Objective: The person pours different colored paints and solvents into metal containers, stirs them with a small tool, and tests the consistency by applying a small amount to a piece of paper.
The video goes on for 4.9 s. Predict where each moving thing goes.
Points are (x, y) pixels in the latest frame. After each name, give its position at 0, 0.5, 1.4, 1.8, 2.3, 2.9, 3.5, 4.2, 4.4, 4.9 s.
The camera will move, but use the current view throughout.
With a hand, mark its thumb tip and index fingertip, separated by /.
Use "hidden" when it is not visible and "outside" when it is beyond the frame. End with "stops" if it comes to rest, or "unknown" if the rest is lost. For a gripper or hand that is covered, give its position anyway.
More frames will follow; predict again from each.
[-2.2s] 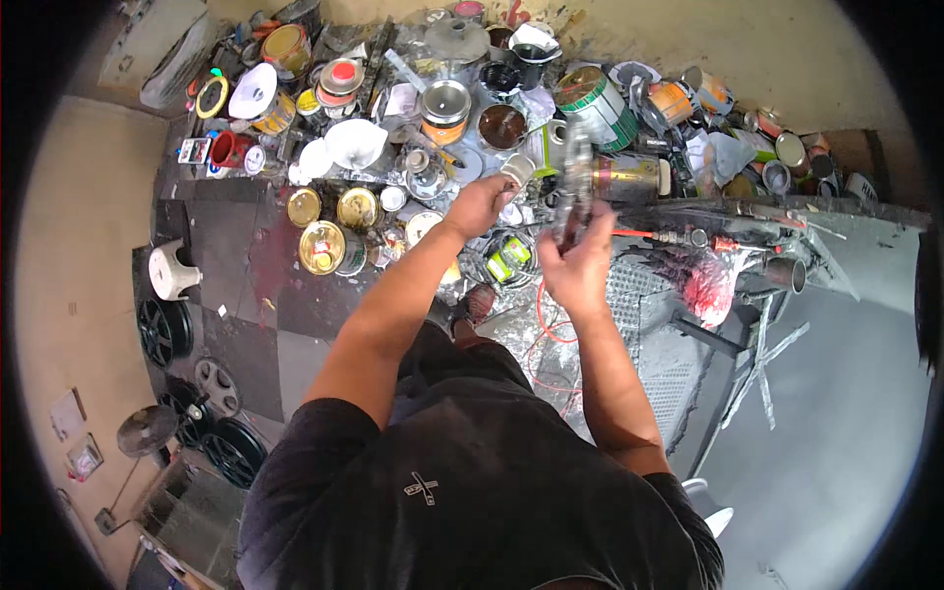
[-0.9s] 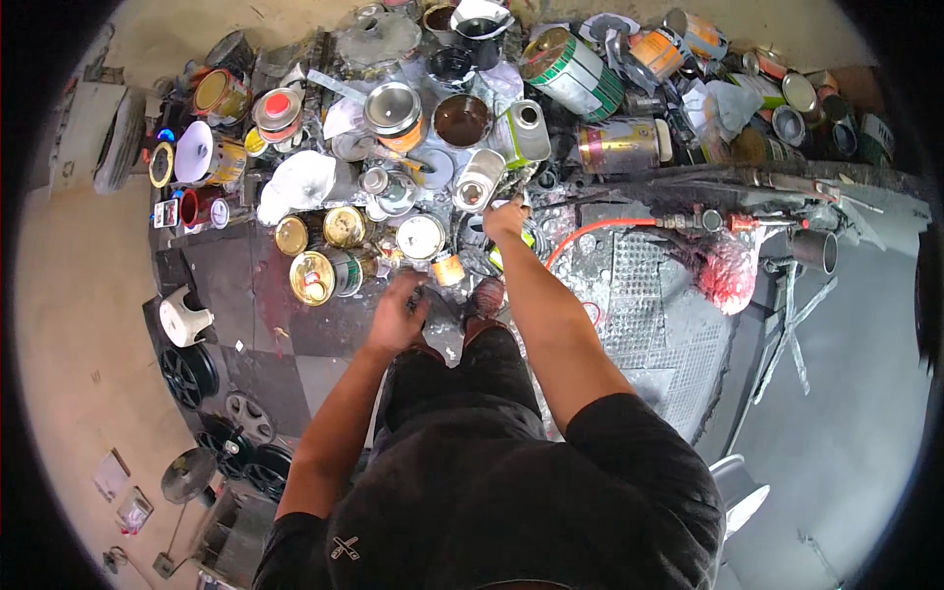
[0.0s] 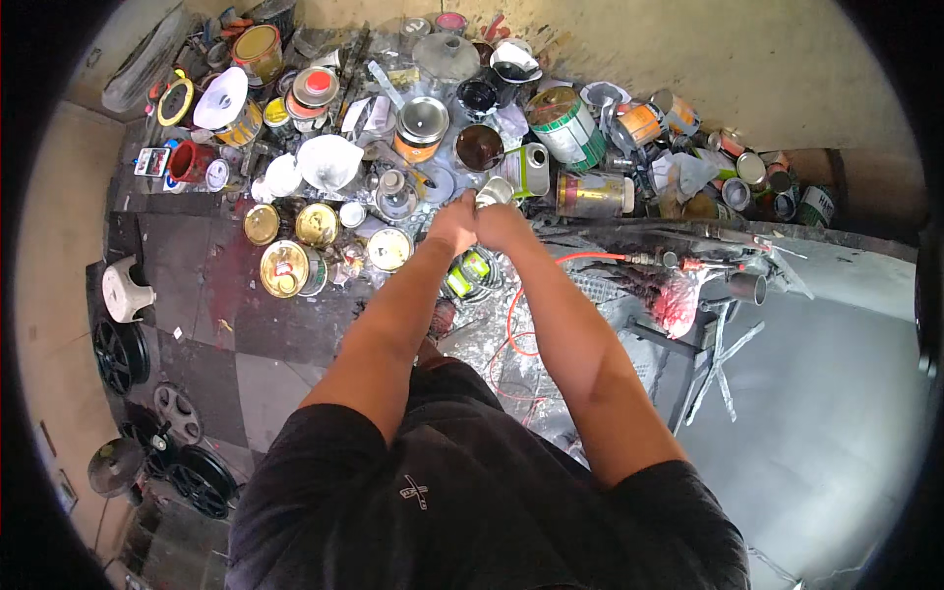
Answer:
rectangular metal solvent can with green label: (494, 193) (482, 199) (443, 188) (447, 188) (455, 190) (457, 199) (442, 182) (480, 198) (487, 198) (492, 200)
dark metal pliers: (499, 224) (477, 237) (455, 225) (458, 226) (460, 227) (464, 228) hidden hidden hidden (493, 231)
left hand: (485, 225)/(469, 198) (463, 221)/(456, 198) (419, 192)/(416, 185) (438, 185)/(431, 183) (444, 186)/(438, 187) (436, 211)/(431, 197) (433, 201)/(426, 184) (469, 224)/(455, 199) (480, 229)/(461, 204) (487, 233)/(467, 207)
right hand: (477, 224)/(484, 226) (478, 237)/(482, 233) (453, 228)/(453, 229) (461, 231)/(460, 227) (450, 218)/(439, 226) (465, 227)/(456, 238) (456, 224)/(456, 227) (484, 233)/(486, 231) (487, 221)/(492, 219) (485, 230)/(494, 238)

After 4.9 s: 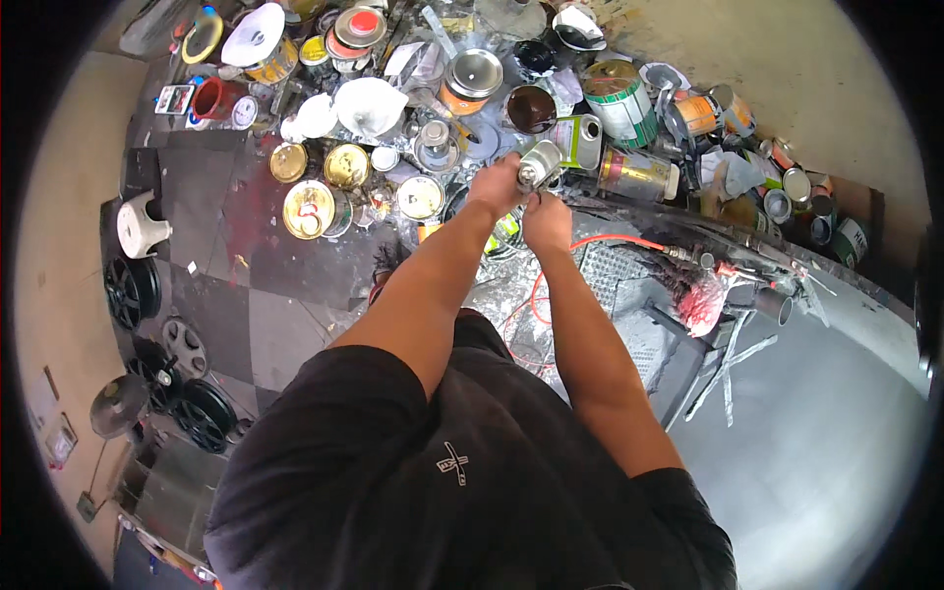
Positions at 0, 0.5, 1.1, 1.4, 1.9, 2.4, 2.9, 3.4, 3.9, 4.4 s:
rectangular metal solvent can with green label: (540, 164) (540, 158) (533, 149) (531, 163) (491, 222) (545, 294) (586, 373) (604, 327) (604, 264) (618, 269)
rectangular metal mixing can with green label: (577, 143) (577, 143) (577, 143) (577, 143) (577, 143) (577, 143) (576, 136) (564, 205) (501, 282) (486, 278)
dark metal pliers: (537, 196) (540, 181) (534, 179) (545, 230) (528, 169) hidden hidden hidden hidden hidden
left hand: (530, 197)/(513, 167) (531, 188)/(513, 162) (523, 180)/(504, 157) (525, 193)/(509, 165) (482, 247)/(482, 212) (523, 311)/(556, 276) (594, 160)/(554, 130) (552, 227)/(545, 180) (489, 303)/(488, 243) (475, 302)/(482, 233)
right hand: (529, 194)/(536, 204) (532, 182)/(542, 192) (532, 174)/(534, 186) (543, 228)/(539, 238) (513, 186)/(522, 163) (529, 309)/(549, 276) (575, 383)/(592, 372) (590, 339)/(615, 324) (603, 288)/(643, 260) (623, 295)/(667, 271)

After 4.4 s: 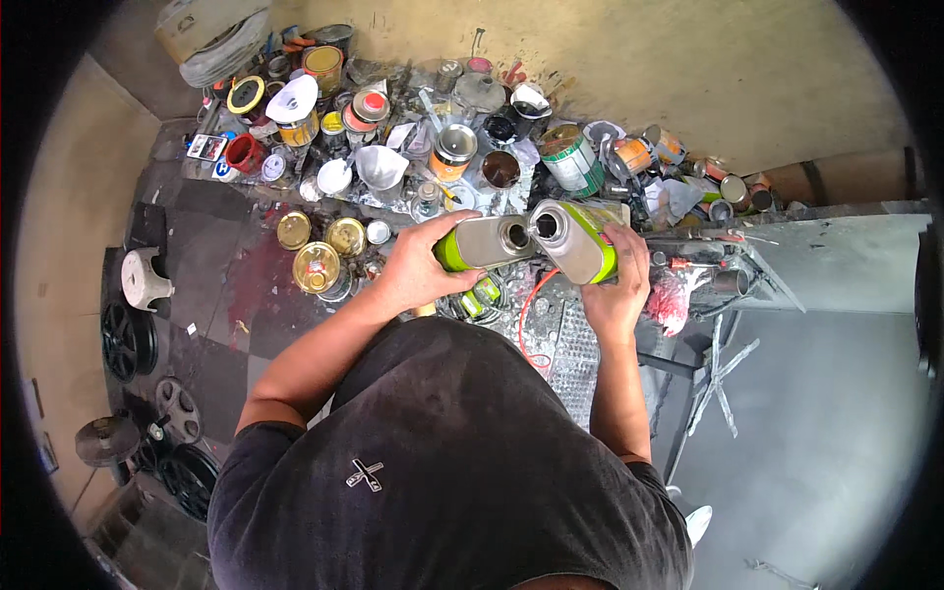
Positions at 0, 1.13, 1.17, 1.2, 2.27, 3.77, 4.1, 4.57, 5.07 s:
rectangular metal solvent can with green label: (575, 240) (624, 243) (624, 244) (625, 245) (636, 254) (562, 179) (535, 148) (536, 155) (531, 156)
rectangular metal mixing can with green label: (484, 243) (499, 242) (500, 242) (500, 243) (512, 246) (477, 290) (457, 291) (464, 276) (450, 295)
left hand: (476, 273)/(478, 218) (486, 273)/(493, 218) (486, 272)/(493, 218) (486, 272)/(494, 218) (498, 276)/(504, 223) (471, 318)/(460, 284) (453, 319)/(435, 290) (461, 303)/(442, 275) (447, 321)/(427, 294)
right hand: (585, 264)/(608, 229) (623, 266)/(642, 236) (624, 266)/(642, 236) (625, 268)/(643, 236) (633, 280)/(648, 245) (560, 188)/(579, 178) (527, 157)/(550, 154) (527, 170)/(549, 161) (521, 200)/(538, 193)

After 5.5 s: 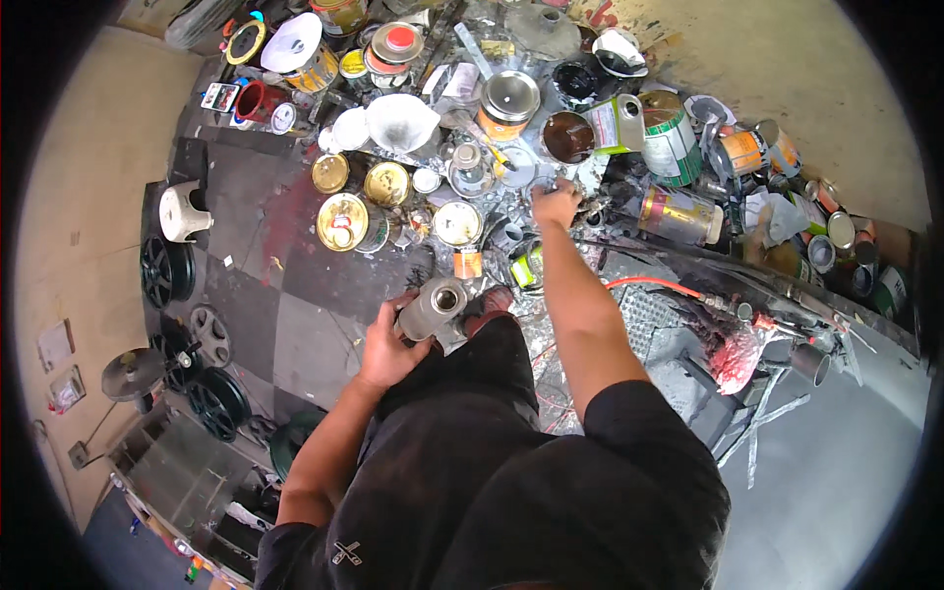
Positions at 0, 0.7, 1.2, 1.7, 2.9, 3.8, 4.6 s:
rectangular metal mixing can with green label: (431, 310) (476, 280) (571, 190) stops
dark metal pliers: (549, 187) (565, 266) (536, 364) (541, 366) (542, 389) (559, 410) (554, 386)
small clear plastic cup: hidden hidden hidden hidden (567, 131) (628, 113) (629, 111)
left hand: (432, 337)/(411, 300) (472, 306)/(458, 267) (570, 215)/(555, 180) (448, 195)/(448, 176) (579, 148)/(570, 131) (622, 117)/(631, 96) (578, 157)/(573, 150)
right hand: (539, 190)/(562, 183) (549, 268)/(565, 257) (539, 384)/(544, 364) (543, 383)/(544, 367) (539, 404)/(544, 389) (555, 424)/(560, 412) (551, 405)/(554, 389)

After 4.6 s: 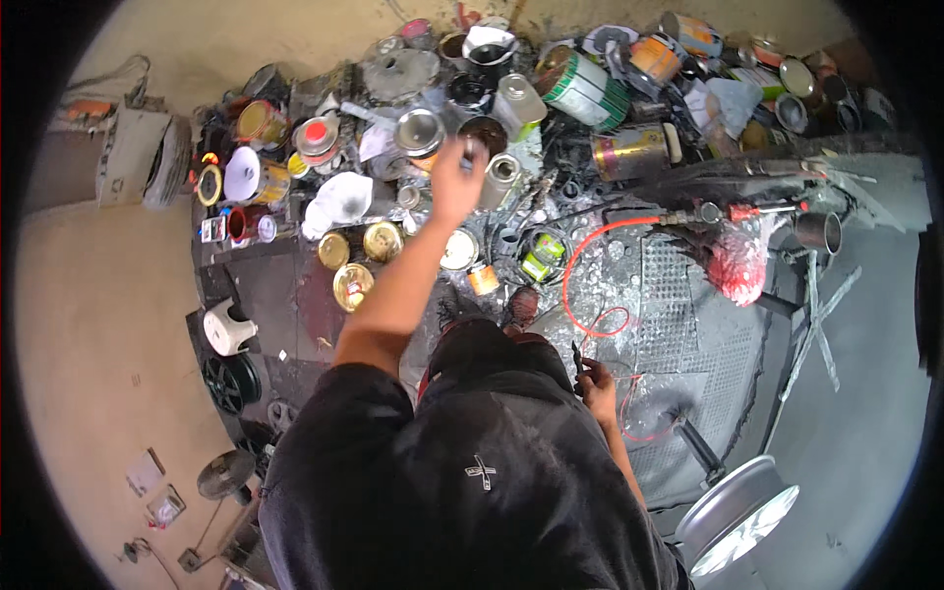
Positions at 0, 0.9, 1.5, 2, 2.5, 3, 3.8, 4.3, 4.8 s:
small round metal hardener can: (411, 202) (439, 254) (444, 311) (439, 320) (485, 365) (491, 362) (489, 374) (497, 348) (511, 334)
dark metal pliers: (578, 360) (521, 314) (473, 325) (484, 339) (507, 393) (499, 388) (495, 388) (506, 370) (518, 359)
left hand: (484, 155)/(478, 152) (450, 266)/(447, 236) (390, 308)/(386, 291) (450, 340)/(447, 303) (484, 376)/(495, 355) (487, 372)/(499, 351) (489, 378)/(496, 364) (492, 363)/(501, 330) (507, 350)/(512, 316)
right hand: (581, 378)/(581, 363) (495, 322)/(523, 299) (447, 340)/(475, 307) (462, 347)/(495, 328) (499, 394)/(508, 388) (494, 391)/(500, 389) (500, 394)/(504, 393) (501, 378)/(510, 368) (510, 361)/(526, 353)

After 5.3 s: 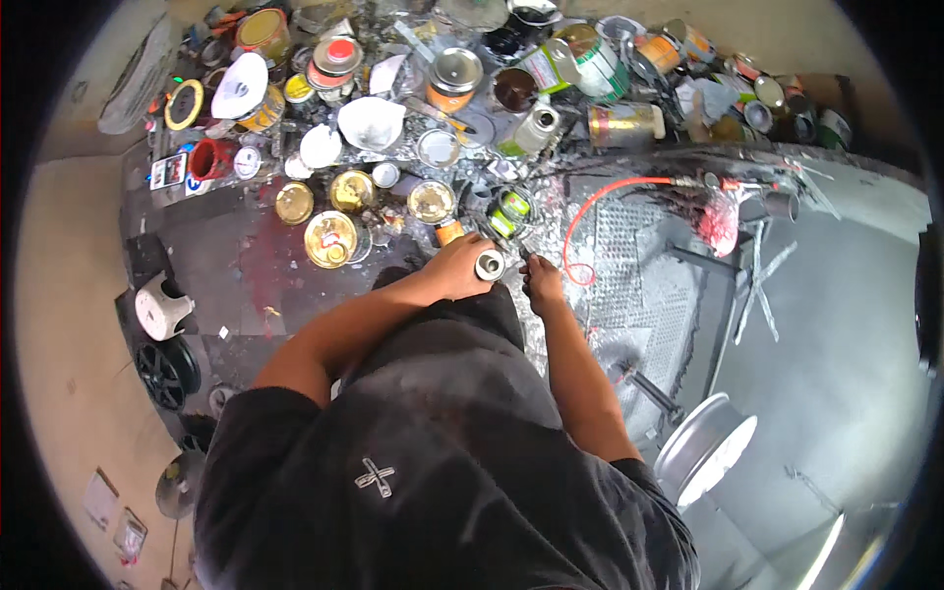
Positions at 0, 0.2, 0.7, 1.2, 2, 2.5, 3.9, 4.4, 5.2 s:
rectangular metal mixing can with green label: (531, 131) (531, 131) (531, 131) (531, 131) (570, 171) (579, 186) (541, 145) (534, 131) (559, 138)
small round metal hardener can: (488, 265) (432, 268) (468, 228) (605, 182) (619, 163) (632, 171) (590, 262) (595, 267) (515, 264)
dark metal pliers: (525, 255) (481, 206) hidden hidden hidden hidden hidden hidden hidden
left hand: (489, 283)/(492, 253) (437, 287)/(434, 258) (479, 245)/(460, 209) (542, 173)/(502, 136) (561, 196)/(545, 160) (568, 209)/(552, 171) (543, 169)/(521, 141) (531, 157)/(500, 130) (517, 273)/(513, 255)
right hand: (532, 253)/(524, 260) (476, 202)/(474, 205) (468, 248)/(476, 214) (585, 197)/(604, 181) (627, 182)/(641, 149) (640, 188)/(650, 151) (580, 278)/(593, 254) (584, 281)/(598, 261) (512, 280)/(513, 243)

